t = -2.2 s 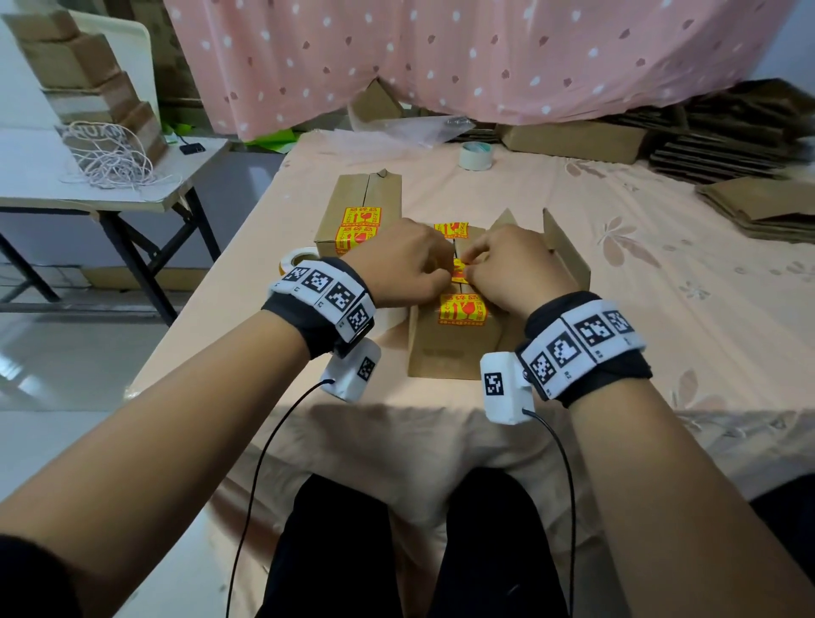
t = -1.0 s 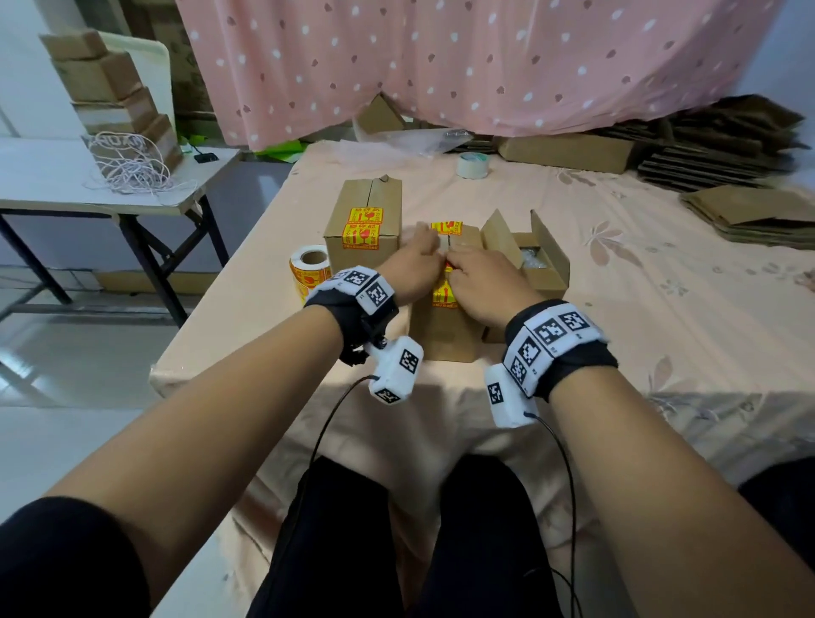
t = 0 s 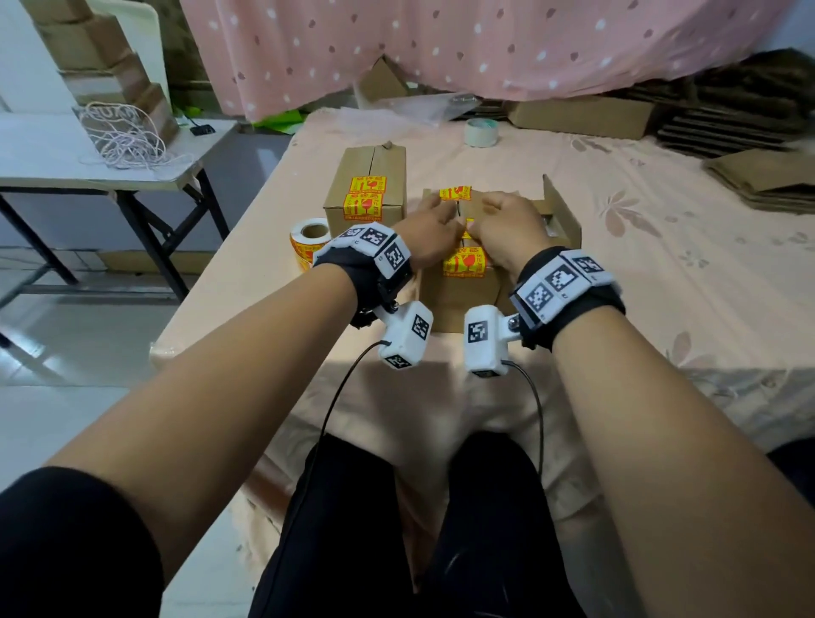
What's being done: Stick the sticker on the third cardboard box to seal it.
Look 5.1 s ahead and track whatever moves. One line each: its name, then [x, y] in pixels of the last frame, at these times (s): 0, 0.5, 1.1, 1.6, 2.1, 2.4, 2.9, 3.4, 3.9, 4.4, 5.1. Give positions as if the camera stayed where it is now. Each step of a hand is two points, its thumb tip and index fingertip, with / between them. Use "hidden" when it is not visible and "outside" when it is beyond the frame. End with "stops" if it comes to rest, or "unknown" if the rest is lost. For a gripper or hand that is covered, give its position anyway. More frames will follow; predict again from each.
cardboard box with three stickers: [458, 270] [457, 271] [458, 267] [460, 268] [459, 266] [458, 268] [457, 269] [460, 269] [445, 283] stops
left hand: [456, 221]/[452, 206] [452, 232]/[452, 227] [452, 202]/[459, 191] [454, 211]/[459, 203] [453, 196]/[452, 184] [454, 188]/[451, 191] [456, 187]/[453, 196] [449, 192]/[444, 203] [444, 202]/[446, 201] stops
right hand: [471, 221]/[472, 198] [475, 224]/[465, 208] [468, 200]/[469, 200] [477, 205]/[472, 200] [474, 206]/[473, 196] [476, 209]/[477, 200] [470, 212]/[470, 201] [473, 205]/[477, 211] [440, 223]/[465, 190] [432, 217]/[461, 181] [440, 227]/[452, 253]

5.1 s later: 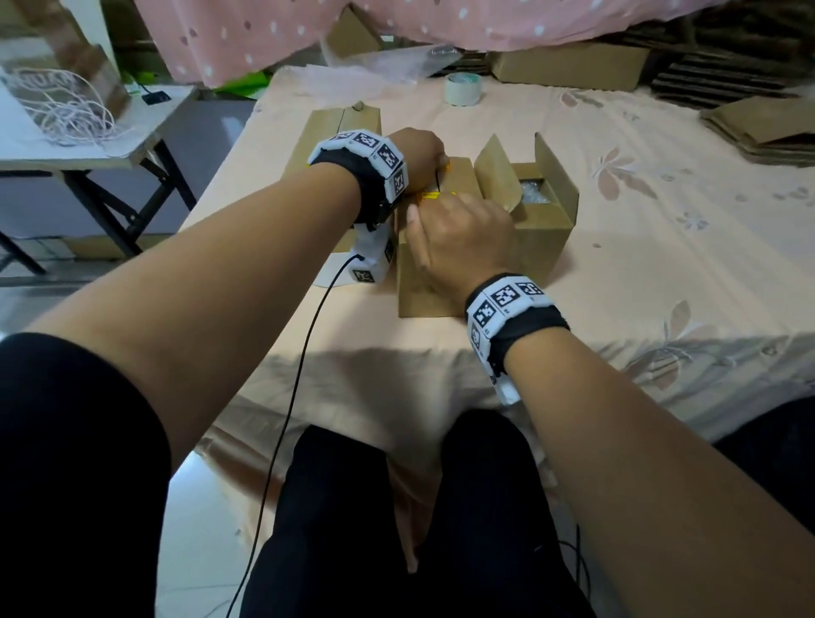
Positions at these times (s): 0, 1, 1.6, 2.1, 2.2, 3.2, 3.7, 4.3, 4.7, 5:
roll of yellow stickers: [270, 207] [270, 207] [270, 207] [270, 207] [270, 207] [277, 226] [279, 221] stops
cardboard box with three stickers: [427, 255] [421, 252] [426, 247] [441, 239] stops
left hand: [426, 164]/[425, 162] [440, 151]/[425, 160] [433, 124]/[422, 125] [376, 74]/[386, 83] [364, 84]/[367, 78] [261, 233]/[246, 249] [280, 256]/[260, 271] [284, 260]/[269, 271] [268, 265]/[266, 276] [261, 261]/[264, 278]
right hand: [418, 200]/[434, 229] [425, 193]/[432, 232] [419, 203]/[429, 236] [439, 169]/[454, 206] [418, 152]/[435, 193] [276, 244]/[284, 254] [293, 252]/[289, 254] [286, 256]/[276, 258] [282, 254]/[273, 251] [295, 256]/[276, 255]

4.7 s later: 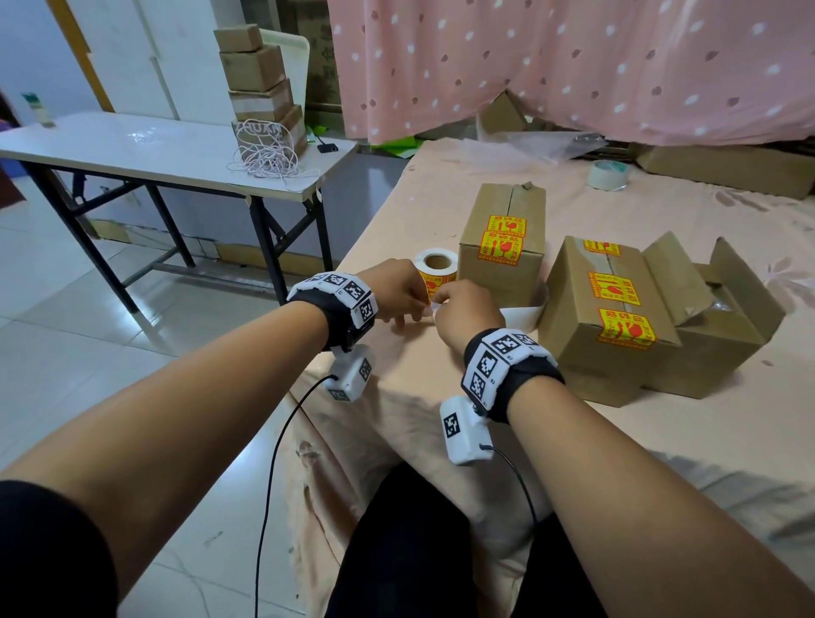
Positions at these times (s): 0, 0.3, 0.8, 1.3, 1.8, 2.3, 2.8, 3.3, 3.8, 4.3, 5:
small cardboard box: [711, 319] [711, 319] [711, 319] [711, 319] [711, 319] [711, 319] [701, 330] [695, 335] [688, 337] stops
yellow and red sticker: [432, 292] [430, 294] [428, 291] [427, 287] [495, 221] [627, 213] [743, 237] [719, 265] [705, 276] [703, 288] [707, 284]
left hand: [419, 310]/[414, 320] [415, 306]/[414, 322] [399, 306]/[392, 318] [413, 289]/[400, 297] [487, 218]/[450, 221] [616, 234]/[581, 229] [705, 306]/[708, 295] [688, 315]/[708, 289] [686, 302]/[709, 307] [695, 310]/[723, 313] [676, 308]/[708, 313]
right hand: [438, 304]/[428, 299] [449, 308]/[431, 303] [468, 309]/[460, 313] [458, 272]/[452, 268] [516, 202]/[508, 230] [664, 203]/[646, 197] [783, 246]/[806, 216] [733, 276]/[765, 260] [752, 278]/[762, 248] [746, 282]/[735, 260] [722, 283]/[730, 271]

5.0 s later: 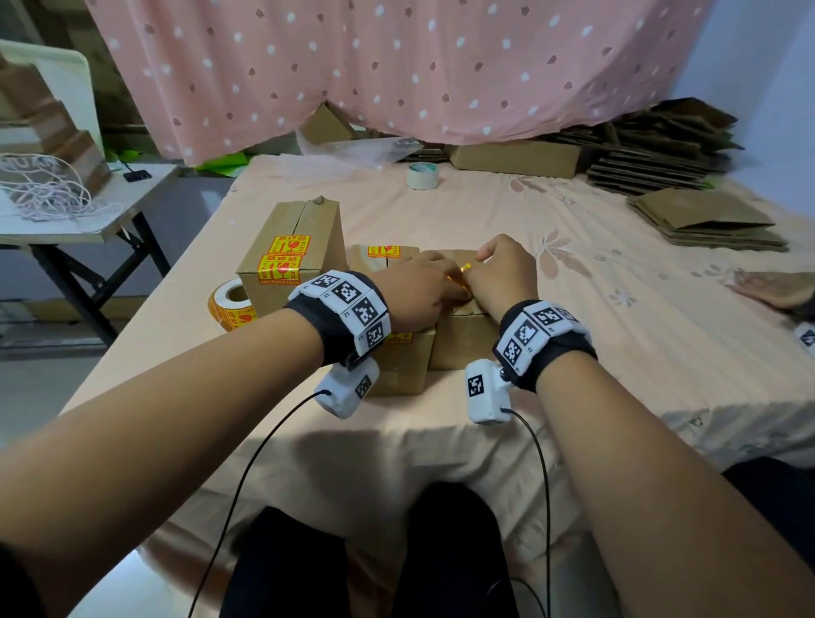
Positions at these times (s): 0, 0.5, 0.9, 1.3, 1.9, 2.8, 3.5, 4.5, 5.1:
left hand: [441, 296]/[471, 294] [433, 296]/[468, 297] [432, 296]/[459, 294] [438, 297]/[466, 296] [442, 292]/[445, 284] [451, 291]/[451, 285] [442, 293]/[446, 295] [455, 294]/[441, 278] [455, 291]/[432, 312]
right hand: [475, 267]/[479, 256] [485, 275]/[461, 267] [471, 284]/[456, 273] [464, 284]/[456, 273] [465, 268]/[471, 254] [465, 262]/[486, 259] [475, 271]/[467, 287] [476, 262]/[472, 280] [468, 270]/[468, 286]

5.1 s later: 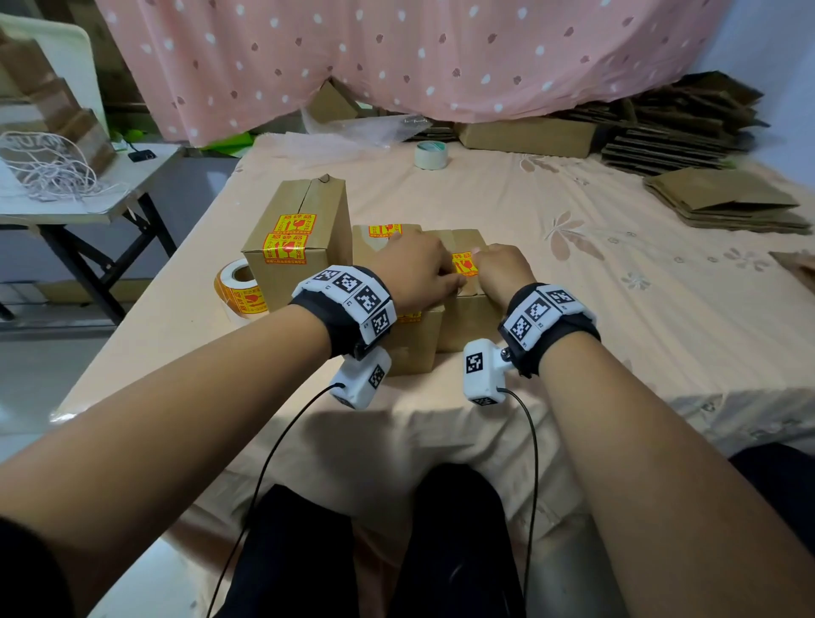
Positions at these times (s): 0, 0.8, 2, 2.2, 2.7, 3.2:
small cardboard box: [467, 298] [460, 291] [446, 274] [447, 279] [441, 277] [440, 276]
yellow and red sticker: [465, 264] [465, 264] [441, 241] [442, 245] [435, 246] [433, 246]
cardboard box with three stickers: [409, 319] [409, 319] [379, 277] [379, 274] [373, 269] [373, 269]
left hand: [464, 272]/[440, 293] [463, 268]/[444, 255] [402, 295]/[397, 247] [400, 293]/[392, 242] [344, 287]/[300, 219] [335, 278]/[296, 233]
right hand: [477, 251]/[477, 268] [472, 239]/[471, 262] [440, 248]/[449, 234] [436, 252]/[450, 230] [414, 265]/[442, 237] [409, 279]/[438, 240]

